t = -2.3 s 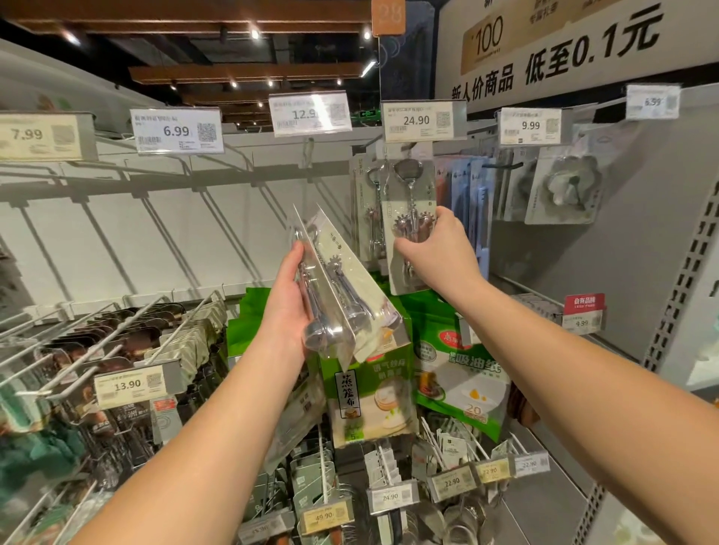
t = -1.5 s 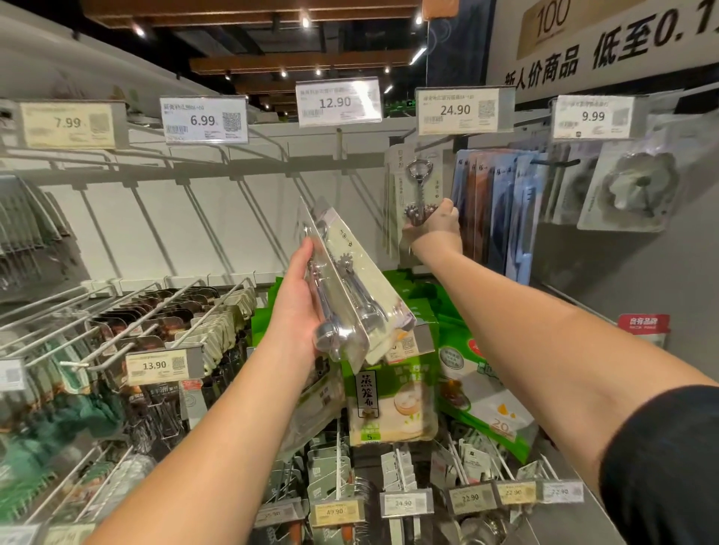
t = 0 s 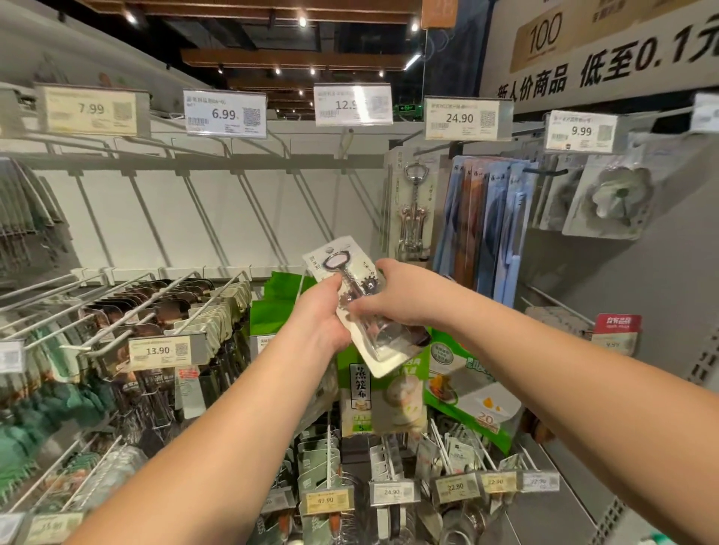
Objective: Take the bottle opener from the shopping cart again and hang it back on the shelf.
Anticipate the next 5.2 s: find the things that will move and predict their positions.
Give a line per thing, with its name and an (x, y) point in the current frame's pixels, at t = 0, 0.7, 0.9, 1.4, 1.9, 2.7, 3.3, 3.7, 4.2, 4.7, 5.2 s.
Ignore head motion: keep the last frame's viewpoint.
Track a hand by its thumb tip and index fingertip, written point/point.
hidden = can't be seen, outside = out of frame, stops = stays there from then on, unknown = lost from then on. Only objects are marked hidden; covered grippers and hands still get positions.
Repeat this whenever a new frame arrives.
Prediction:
packaged silver winged corkscrew: (362, 301) (381, 301) (389, 296) (433, 263) (457, 228) (430, 205) (419, 203) (423, 203) hidden hidden hidden
packaged silver winged corkscrew: hidden (350, 310) (358, 307) (354, 280) (361, 271) (350, 253) (359, 246) (369, 244) (436, 238) (454, 222) (438, 216)
left hand: (346, 277)/(374, 281) (360, 262)/(382, 280) (348, 266)/(378, 283) (336, 245)/(347, 259) (345, 237)/(365, 246) (338, 227)/(357, 235) (342, 219)/(364, 227) (356, 213)/(371, 219) (422, 212)/(436, 219) (428, 207)/(432, 210) (413, 210)/(420, 206)
right hand: (348, 309)/(365, 286) (363, 299)/(376, 292) (375, 289)/(379, 300) (422, 271)/(445, 243) (431, 230)/(477, 200) (413, 223)/(454, 194) (404, 217)/(443, 195) (425, 210)/(433, 206) (462, 229)/(449, 234) (481, 207)/(464, 214) (464, 208)/(450, 212)

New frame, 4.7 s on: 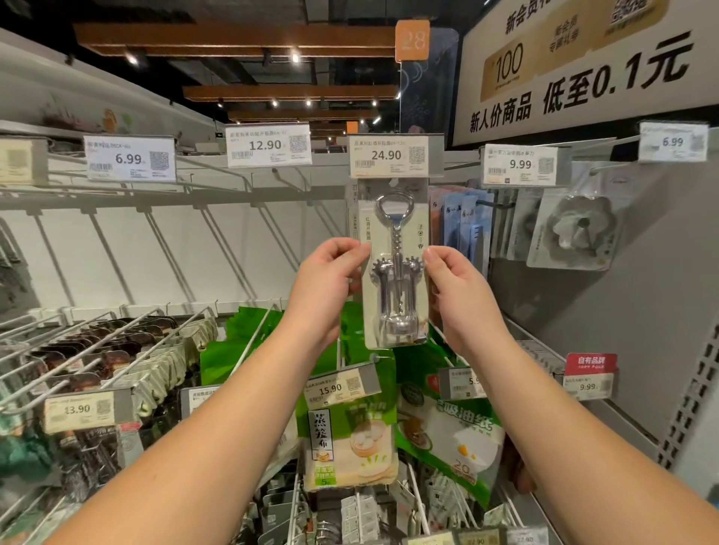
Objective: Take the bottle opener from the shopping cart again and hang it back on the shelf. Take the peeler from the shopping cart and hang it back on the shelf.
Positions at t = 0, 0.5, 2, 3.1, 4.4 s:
left hand: (367, 247)/(369, 251) (359, 248)/(363, 244) outside unknown
right hand: (422, 245)/(408, 251) (414, 244)/(401, 248) outside outside outside

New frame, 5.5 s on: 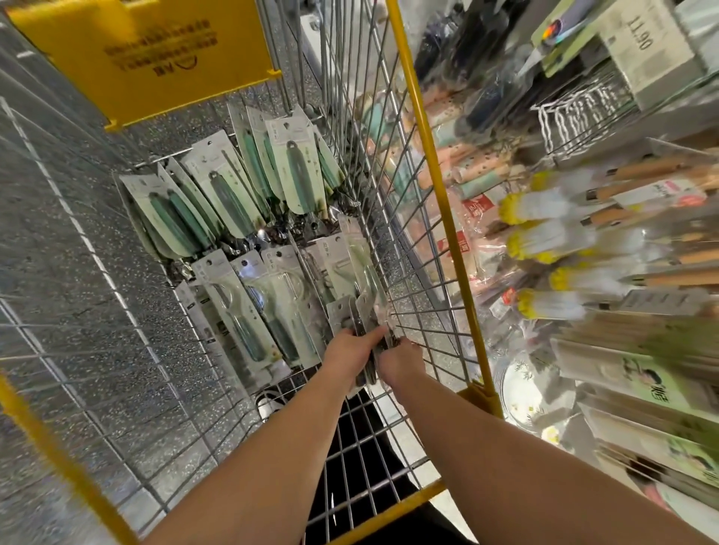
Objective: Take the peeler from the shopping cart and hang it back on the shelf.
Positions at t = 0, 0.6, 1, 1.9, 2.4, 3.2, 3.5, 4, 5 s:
packaged green bottle opener: hidden (347, 333) (313, 311) hidden hidden hidden hidden hidden hidden
left hand: (384, 324)/(371, 332) (351, 333)/(352, 354) (302, 300)/(305, 302) unknown
right hand: (390, 356)/(401, 338) (379, 358)/(392, 338) (330, 317)/(341, 321) unknown

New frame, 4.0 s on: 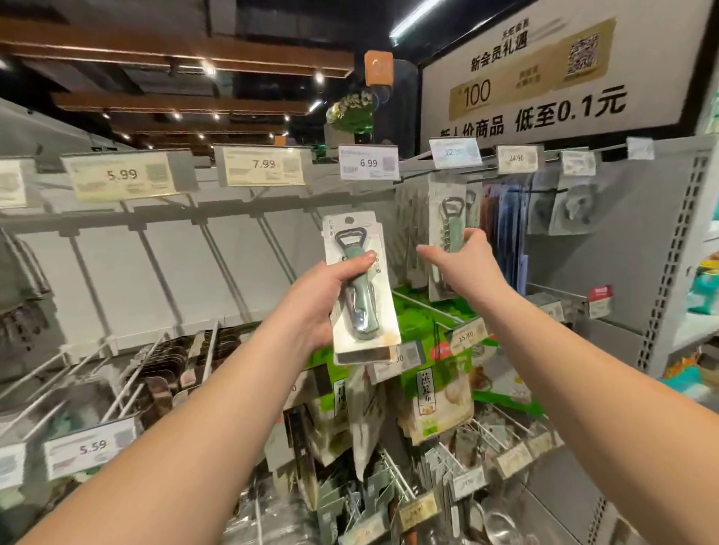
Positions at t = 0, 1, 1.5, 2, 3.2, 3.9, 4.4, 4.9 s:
packaged green bottle opener: (449, 237) (400, 227) (389, 226) (390, 224) (399, 229) stops
packaged green bottle opener: (359, 285) (352, 264) (343, 264) (346, 265) (367, 285) (413, 249) (450, 234) (433, 229)
packaged green bottle opener: (365, 356) (362, 319) (355, 318) (358, 321) (337, 266) (356, 277) (376, 273) (376, 270)
left hand: (378, 266)/(381, 267) (365, 245)/(369, 253) (354, 249)/(356, 254) (357, 251)/(359, 256) (364, 263)/(372, 269) (362, 259)/(363, 259) (381, 256)/(376, 253) (381, 252)/(378, 250)
right hand: (421, 241)/(468, 224) (381, 232)/(418, 220) (373, 234)/(406, 215) (370, 235)/(405, 216) (362, 309)/(359, 267) (407, 282)/(423, 239) (438, 261)/(466, 215) (425, 257)/(448, 216)

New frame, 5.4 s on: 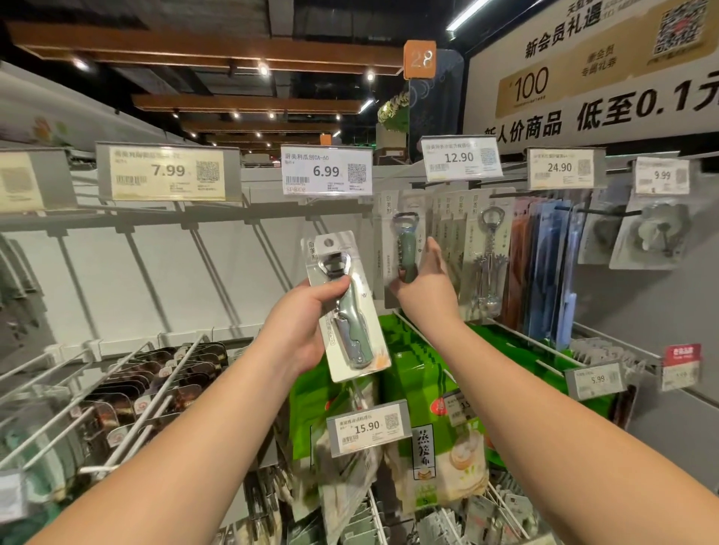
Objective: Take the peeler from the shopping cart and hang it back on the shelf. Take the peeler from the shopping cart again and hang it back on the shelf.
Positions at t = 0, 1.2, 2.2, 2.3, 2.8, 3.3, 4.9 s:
packaged green bottle opener: (406, 247) (398, 211) hidden hidden hidden hidden hidden
packaged green bottle opener: (347, 308) (409, 294) (424, 258) (419, 255) (403, 252) (408, 250) hidden
left hand: (353, 286)/(357, 276) (419, 269)/(420, 254) (398, 251)/(403, 251) (396, 245)/(399, 248) (381, 243)/(382, 251) (363, 264)/(357, 269) unknown
right hand: (396, 278)/(433, 234) (428, 291)/(420, 301) (441, 260)/(439, 256) (438, 256)/(434, 253) (419, 252)/(419, 256) (428, 270)/(439, 246) unknown

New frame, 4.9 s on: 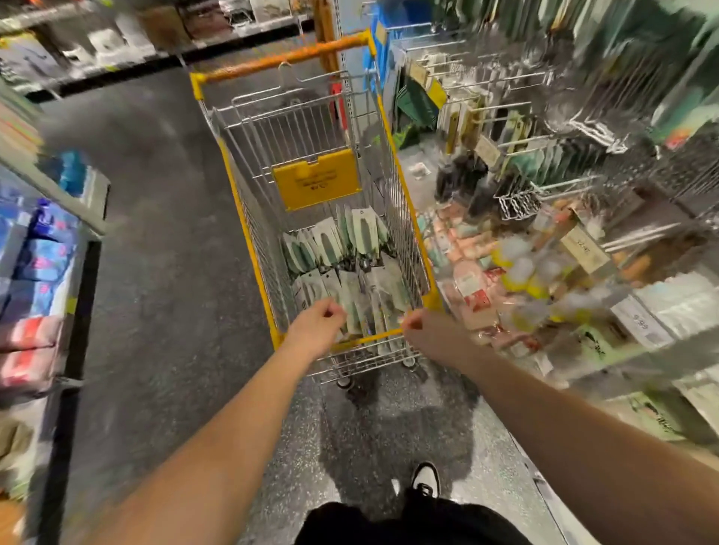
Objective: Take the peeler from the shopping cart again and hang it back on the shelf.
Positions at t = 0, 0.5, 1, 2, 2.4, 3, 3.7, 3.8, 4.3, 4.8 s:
packaged green bottle opener: hidden hidden hidden (383, 316) (381, 314) (370, 267) (472, 296) (486, 330) outside hidden
packaged green bottle opener: hidden hidden hidden hidden (372, 317) (357, 278) (424, 310) (438, 335) outside hidden
packaged green bottle opener: hidden hidden hidden hidden hidden (336, 254) (391, 274) (400, 293) outside hidden
left hand: (343, 314)/(346, 319) (348, 303)/(348, 307) (365, 323)/(361, 323) (373, 317)/(377, 328) (372, 313)/(377, 326) (351, 259)/(360, 279) (428, 287)/(441, 299) (443, 310)/(457, 323) outside unknown
right hand: (410, 328)/(409, 341) (389, 294)/(392, 304) (394, 316)/(400, 319) (376, 319)/(382, 329) (376, 316)/(375, 324) (366, 273)/(365, 275) (456, 298)/(449, 309) (471, 330)/(461, 334) outside unknown

